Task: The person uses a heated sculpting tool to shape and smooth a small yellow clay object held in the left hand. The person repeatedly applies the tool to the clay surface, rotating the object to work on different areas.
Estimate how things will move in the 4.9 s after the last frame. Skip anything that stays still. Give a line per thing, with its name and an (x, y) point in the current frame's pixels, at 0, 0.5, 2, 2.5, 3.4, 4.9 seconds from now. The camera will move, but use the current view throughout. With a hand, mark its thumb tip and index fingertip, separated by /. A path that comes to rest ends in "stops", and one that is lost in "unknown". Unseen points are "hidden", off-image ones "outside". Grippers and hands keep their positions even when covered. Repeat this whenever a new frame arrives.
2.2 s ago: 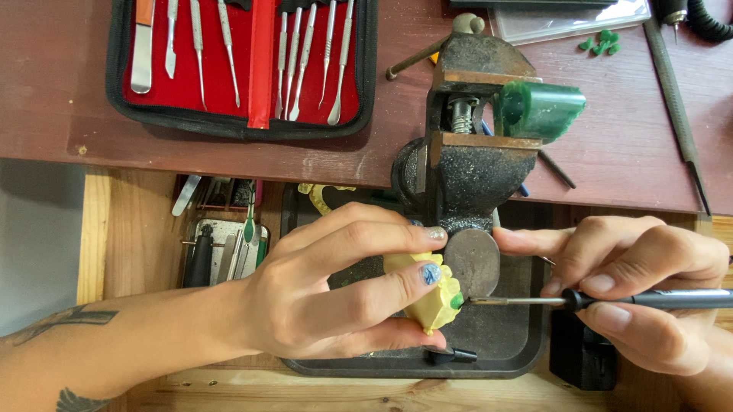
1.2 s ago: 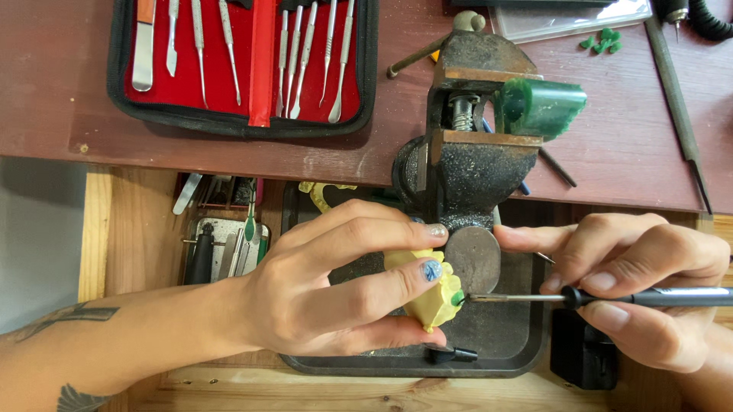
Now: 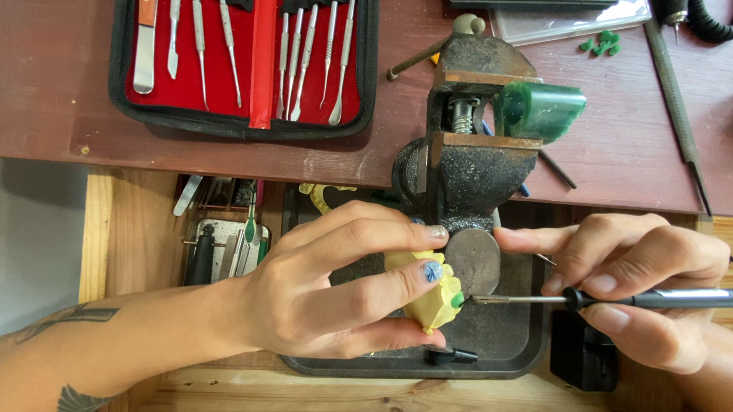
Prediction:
heated sculpting pen with dark handle: (604, 299) (603, 300) (599, 299) (600, 301) (599, 293) (693, 174)
left hand: (443, 344)/(425, 278) (445, 346)/(424, 277) (442, 345)/(425, 277) (441, 346)/(424, 277) (443, 343)/(424, 277) (440, 328)/(431, 283)
right hand: (596, 310)/(600, 291) (597, 315)/(598, 298) (592, 308)/(596, 290) (592, 315)/(600, 295) (598, 301)/(603, 283) (682, 179)/(692, 161)

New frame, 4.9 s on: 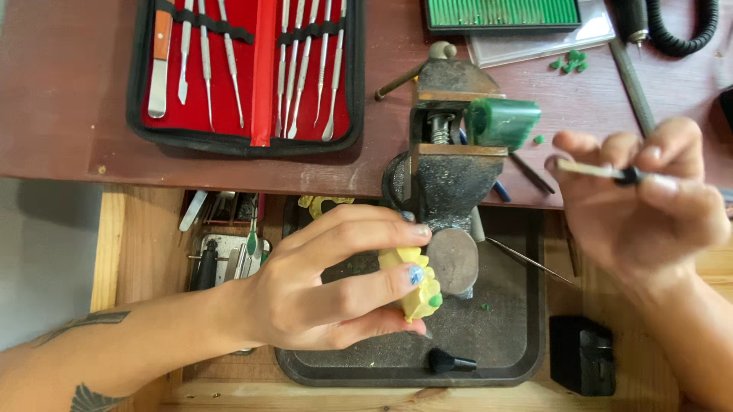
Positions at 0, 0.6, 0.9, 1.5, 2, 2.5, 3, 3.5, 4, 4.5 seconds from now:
heated sculpting pen with dark handle: (648, 180) (626, 153) (623, 153) (619, 147) (620, 148) (619, 149) (617, 149) (620, 151) (591, 279) (558, 294)
left hand: (425, 327)/(411, 283) (424, 328)/(415, 275) (423, 327)/(418, 275) (421, 330)/(414, 272) (422, 329)/(416, 272) (423, 330)/(414, 274) (422, 332)/(412, 276) (421, 336)/(413, 278) (420, 348)/(402, 273) (424, 340)/(390, 276)
right hand: (641, 185)/(644, 168) (624, 168)/(635, 146) (622, 165)/(631, 144) (616, 157)/(629, 138) (619, 156)/(629, 143) (618, 158)/(628, 145) (615, 159)/(628, 142) (616, 160)/(627, 146) (585, 289)/(600, 271) (557, 305)/(566, 290)

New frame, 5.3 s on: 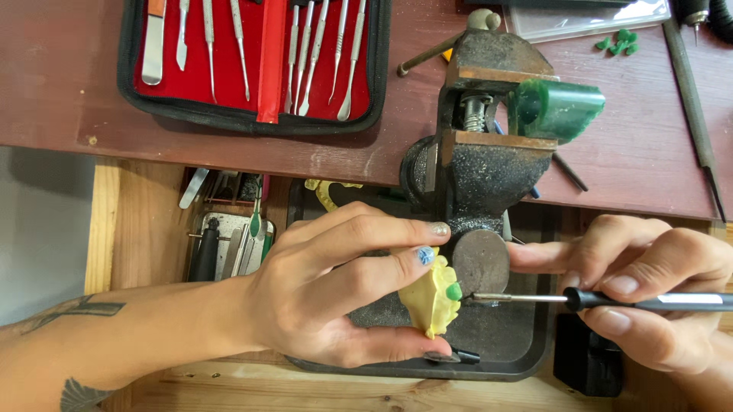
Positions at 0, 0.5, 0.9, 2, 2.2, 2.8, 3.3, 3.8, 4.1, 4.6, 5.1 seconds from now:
heated sculpting pen with dark handle: (604, 300) (602, 295) (600, 291) (612, 280) (611, 280) (594, 282) stops
left hand: (448, 357)/(423, 265) (451, 359)/(425, 262) (450, 358)/(424, 261) (448, 356)/(428, 261) (435, 341)/(429, 260) (406, 326)/(430, 255) (407, 325)/(430, 257) (405, 325)/(429, 258) (405, 324)/(428, 260) (412, 323)/(429, 258) (412, 323)/(430, 258)
right hand: (601, 312)/(618, 294) (601, 309)/(617, 292) (599, 306)/(617, 291) (615, 295)/(621, 274) (614, 302)/(625, 271) (594, 301)/(611, 280) stops

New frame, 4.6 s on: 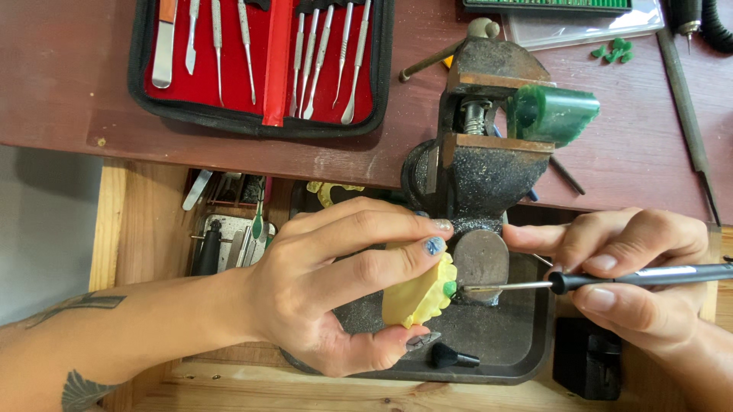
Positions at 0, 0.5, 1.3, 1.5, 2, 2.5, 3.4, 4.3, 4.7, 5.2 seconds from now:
yellow dental model with green wax tooth: (419, 287) (419, 288) (418, 289) (419, 291) (438, 290) stops
heated sculpting pen with dark handle: (589, 280) (591, 279) (613, 272) (658, 260) (674, 167) (662, 163) (662, 162) (664, 161) (692, 163) (599, 300)
left hand: (414, 319)/(430, 256) (414, 319)/(431, 256) (413, 322)/(431, 255) (418, 320)/(433, 257) (441, 339)/(442, 266) (438, 345)/(438, 280) (437, 352)/(436, 278) (438, 351)/(437, 276) (439, 351)/(436, 272) (442, 342)/(426, 272)
right hand: (590, 299)/(607, 277) (593, 299)/(608, 276) (615, 289)/(624, 267) (662, 277)/(668, 250) (667, 179)/(680, 159) (657, 175)/(674, 158) (657, 173)/(674, 156) (656, 170)/(676, 156) (683, 174)/(698, 157) (600, 313)/(619, 297)

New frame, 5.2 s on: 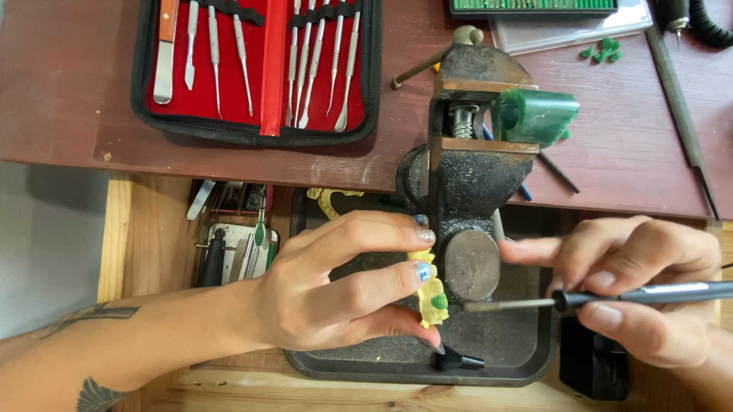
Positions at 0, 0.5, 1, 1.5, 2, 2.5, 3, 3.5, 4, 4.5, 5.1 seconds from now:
yellow dental model with green wax tooth: (429, 288) (427, 288) (428, 288) (428, 287) (427, 287) (427, 289) (426, 289) (427, 288) (416, 287) (407, 283) (408, 282)
heated sculpting pen with dark handle: (592, 299) (582, 298) (582, 294) (583, 289) (584, 291) (581, 293) (582, 290) (583, 285) (589, 277) (578, 282) (578, 280)
left hand: (438, 344)/(418, 276) (445, 336)/(416, 272) (444, 336)/(416, 274) (441, 340)/(416, 274) (439, 340)/(413, 276) (436, 343)/(413, 276) (435, 344)/(413, 275) (436, 344)/(414, 273) (403, 329)/(421, 253) (386, 317)/(423, 245) (391, 318)/(423, 246)
right hand: (594, 312)/(611, 295) (585, 309)/(601, 291) (584, 306)/(602, 291) (586, 297)/(601, 282) (587, 301)/(602, 282) (584, 303)/(596, 287) (585, 298)/(598, 284) (587, 293)/(596, 279) (591, 298)/(601, 270) (578, 300)/(595, 277) (576, 298)/(593, 274)

